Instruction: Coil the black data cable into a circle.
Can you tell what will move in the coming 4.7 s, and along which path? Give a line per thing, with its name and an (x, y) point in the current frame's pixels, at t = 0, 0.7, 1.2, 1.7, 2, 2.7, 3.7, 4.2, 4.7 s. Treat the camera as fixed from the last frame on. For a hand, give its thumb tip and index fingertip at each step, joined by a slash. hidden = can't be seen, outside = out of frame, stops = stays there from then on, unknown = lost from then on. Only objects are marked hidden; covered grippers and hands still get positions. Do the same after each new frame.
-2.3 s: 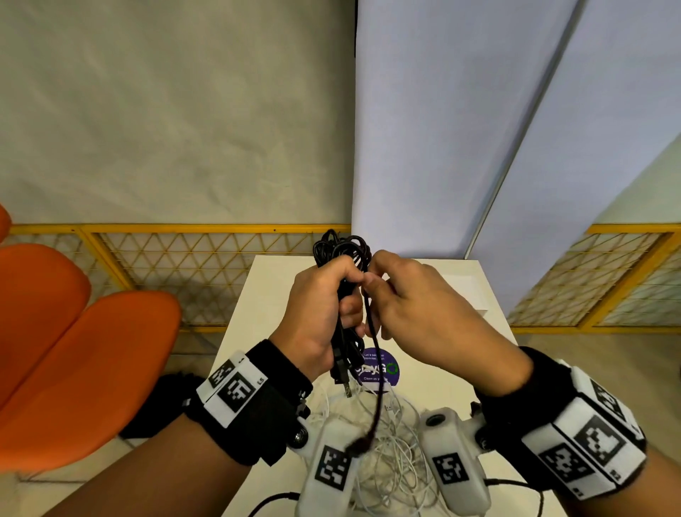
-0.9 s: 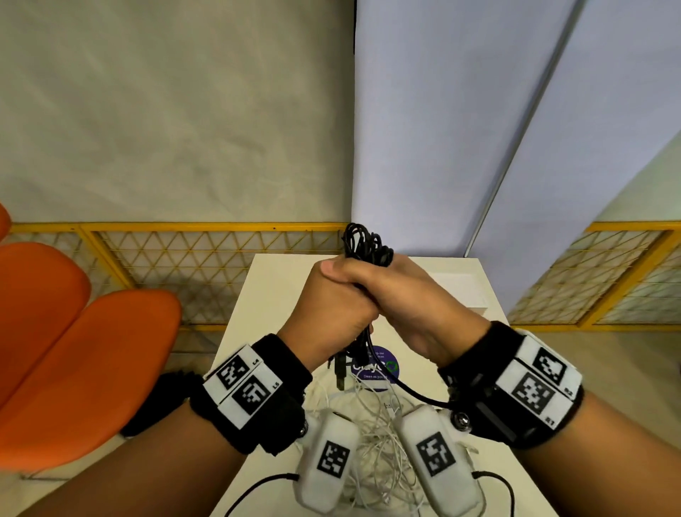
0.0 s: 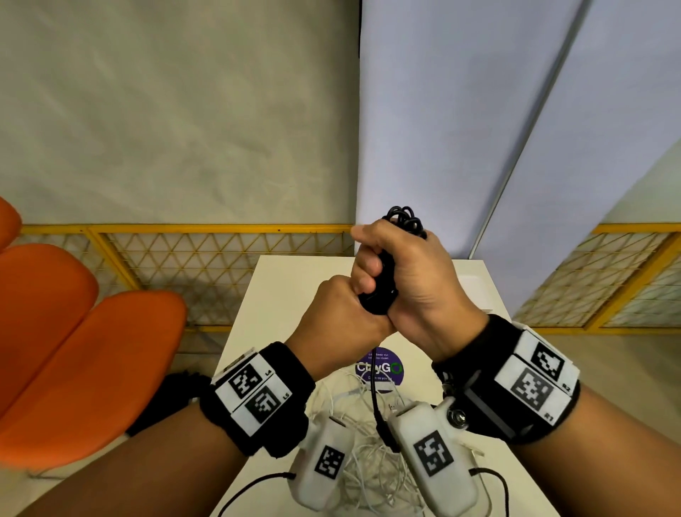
black data cable bundle: (383, 286) (344, 271) (342, 277) (361, 288) (366, 301) (388, 308) (388, 316) (393, 335) (409, 318)
left hand: (394, 314)/(374, 320) (379, 284)/(367, 308) (383, 259)/(373, 283) (412, 321)/(392, 324) (402, 337)/(393, 337) (418, 362)/(407, 361) (431, 372)/(392, 364) (435, 388)/(404, 383) (432, 361)/(413, 363)
right hand: (351, 232)/(384, 252) (400, 230)/(367, 239) (375, 338)/(365, 335) (402, 273)/(402, 280) (382, 282)/(415, 283) (359, 278)/(355, 248) (353, 259)/(371, 251) (368, 269)/(399, 266) (379, 255)/(390, 246)

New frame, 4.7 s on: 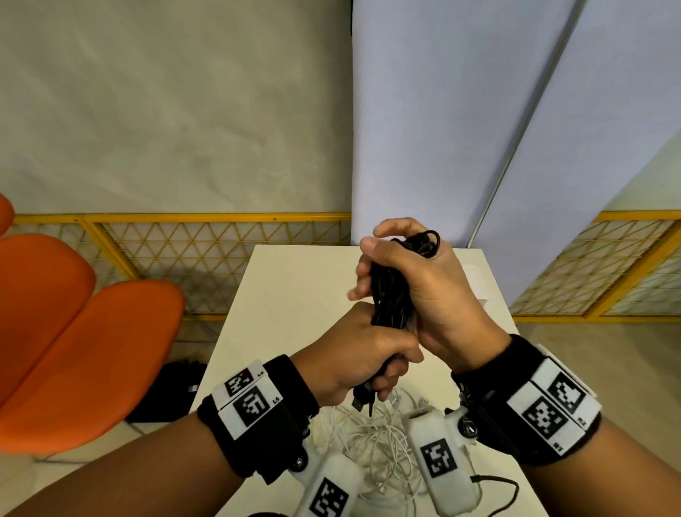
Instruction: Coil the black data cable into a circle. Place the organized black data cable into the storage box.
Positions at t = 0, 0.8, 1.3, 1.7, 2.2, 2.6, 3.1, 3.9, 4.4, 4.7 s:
black data cable bundle: (390, 311) (447, 353) (369, 367) (295, 378) (316, 381) (352, 367) (371, 371) (384, 352) (418, 333) (423, 330)
clear plastic storage box drawer: (453, 304) (453, 304) (453, 304) (453, 304) (448, 300) (452, 308) (454, 318) stops
left hand: (415, 355)/(394, 358) (476, 366)/(438, 343) (376, 321)/(383, 342) (320, 346)/(296, 362) (340, 352)/(317, 372) (372, 336)/(352, 359) (392, 337)/(373, 357) (401, 320)/(387, 343) (423, 297)/(429, 322) (432, 300)/(438, 323)
right hand: (360, 246)/(373, 236) (426, 347)/(425, 356) (377, 440)/(379, 410) (434, 354)/(440, 324) (452, 330)/(448, 299) (457, 332)/(453, 314) (453, 349)/(455, 336) (448, 331)/(461, 328) (401, 357)/(397, 349) (410, 357)/(409, 345)

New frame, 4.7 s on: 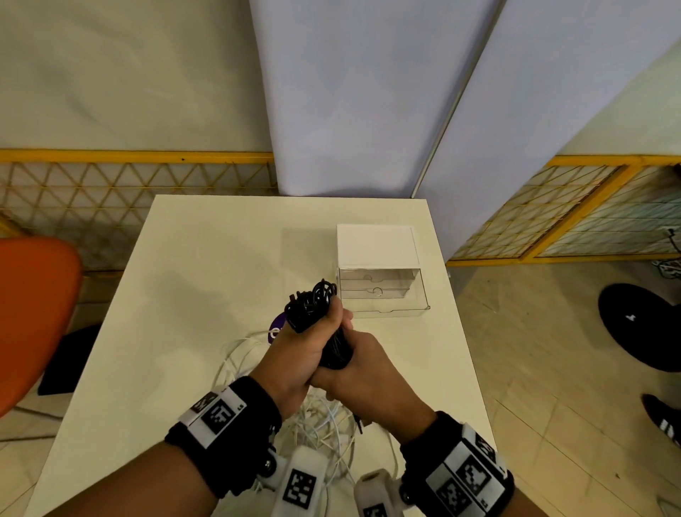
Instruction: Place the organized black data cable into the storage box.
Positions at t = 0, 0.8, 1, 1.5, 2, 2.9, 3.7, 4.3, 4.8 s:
black data cable bundle: (325, 337) (378, 267) (372, 277) (374, 288) stops
left hand: (334, 300)/(345, 325) (351, 295)/(345, 304) (362, 297)/(349, 304) (348, 305)/(351, 306) (362, 266)/(359, 301) (353, 280)/(351, 289) (352, 274)/(352, 303) stops
right hand: (306, 373)/(307, 355) (384, 278)/(394, 270) (376, 285)/(384, 278) (390, 298)/(390, 297) (385, 294)/(386, 287) (425, 293)/(424, 280) (423, 271)/(419, 268) (397, 298)/(387, 277) (406, 321)/(413, 307)

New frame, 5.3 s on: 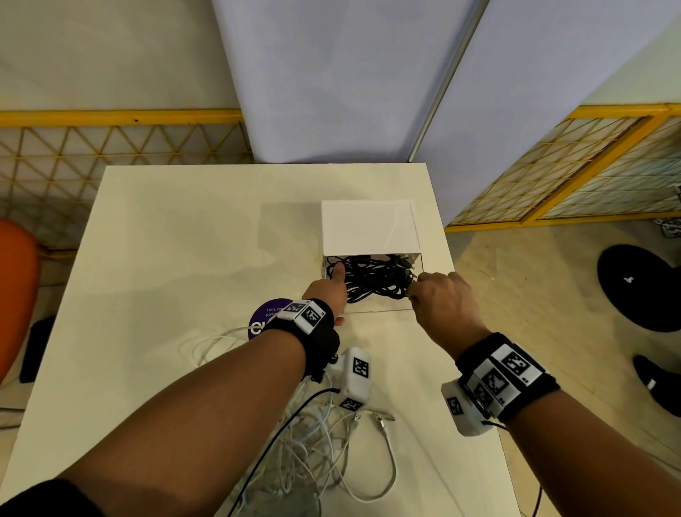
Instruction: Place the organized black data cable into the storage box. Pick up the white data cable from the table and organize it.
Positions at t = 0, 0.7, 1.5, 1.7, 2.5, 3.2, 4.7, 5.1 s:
black data cable bundle: (373, 277) (371, 277) (365, 268) (364, 266) (367, 265) (366, 262) stops
clear plastic storage box drawer: (373, 285) (376, 281) (372, 271) (372, 269) (372, 268) (371, 264) stops
left hand: (339, 263)/(343, 299) (338, 262)/(339, 290) (345, 262)/(338, 279) (343, 261)/(337, 276) (341, 263)/(326, 270) (339, 258)/(317, 260) (312, 282)/(301, 257) (210, 372)/(209, 370)
right hand: (427, 307)/(419, 312) (389, 320)/(370, 279) (387, 295)/(376, 261) (388, 284)/(378, 262) (395, 275)/(395, 276) (388, 271)/(400, 261) (401, 287)/(425, 254) (356, 385)/(368, 351)

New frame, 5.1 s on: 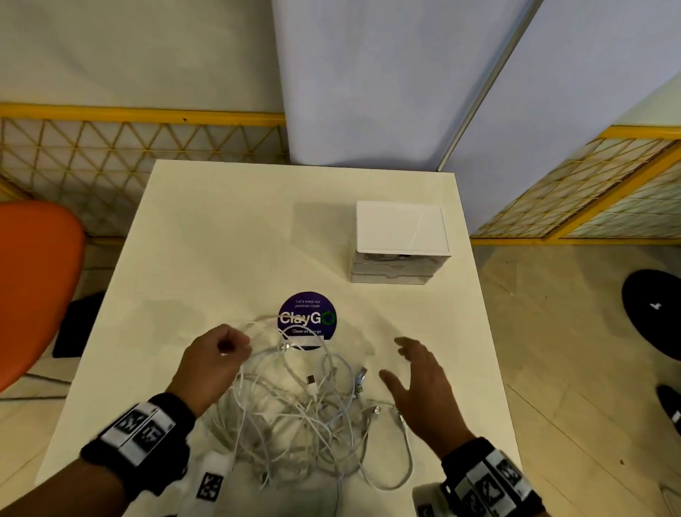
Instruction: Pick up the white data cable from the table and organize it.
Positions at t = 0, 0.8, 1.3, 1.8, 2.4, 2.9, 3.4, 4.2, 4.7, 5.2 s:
white USB data cable: hidden (302, 411) (307, 404) (255, 392) (158, 417) (116, 471) (215, 435) (246, 405) hidden hidden
tangle of white cables: (300, 410) (300, 410) (283, 415) (267, 461) (240, 445) (250, 410) (247, 436) (267, 451) (260, 462) (251, 476)
left hand: (247, 351)/(247, 348) (205, 469)/(205, 474) (228, 456)/(232, 461) (259, 382)/(278, 413) outside unknown
right hand: (381, 375)/(394, 344) (319, 402)/(323, 401) (311, 409)/(315, 428) (265, 386)/(252, 390) (260, 428)/(254, 455) (275, 420)/(265, 437) (258, 414)/(253, 414) (301, 427)/(296, 441) unknown

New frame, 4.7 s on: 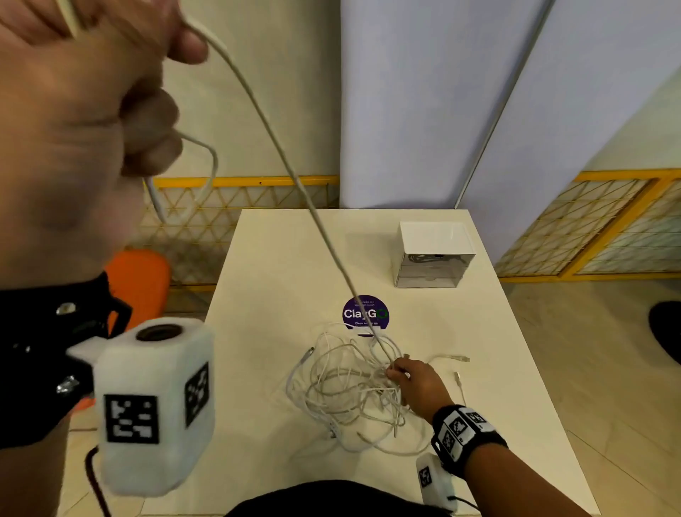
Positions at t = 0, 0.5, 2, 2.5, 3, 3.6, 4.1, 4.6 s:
white USB data cable: hidden hidden (328, 336) hidden hidden (280, 357) stops

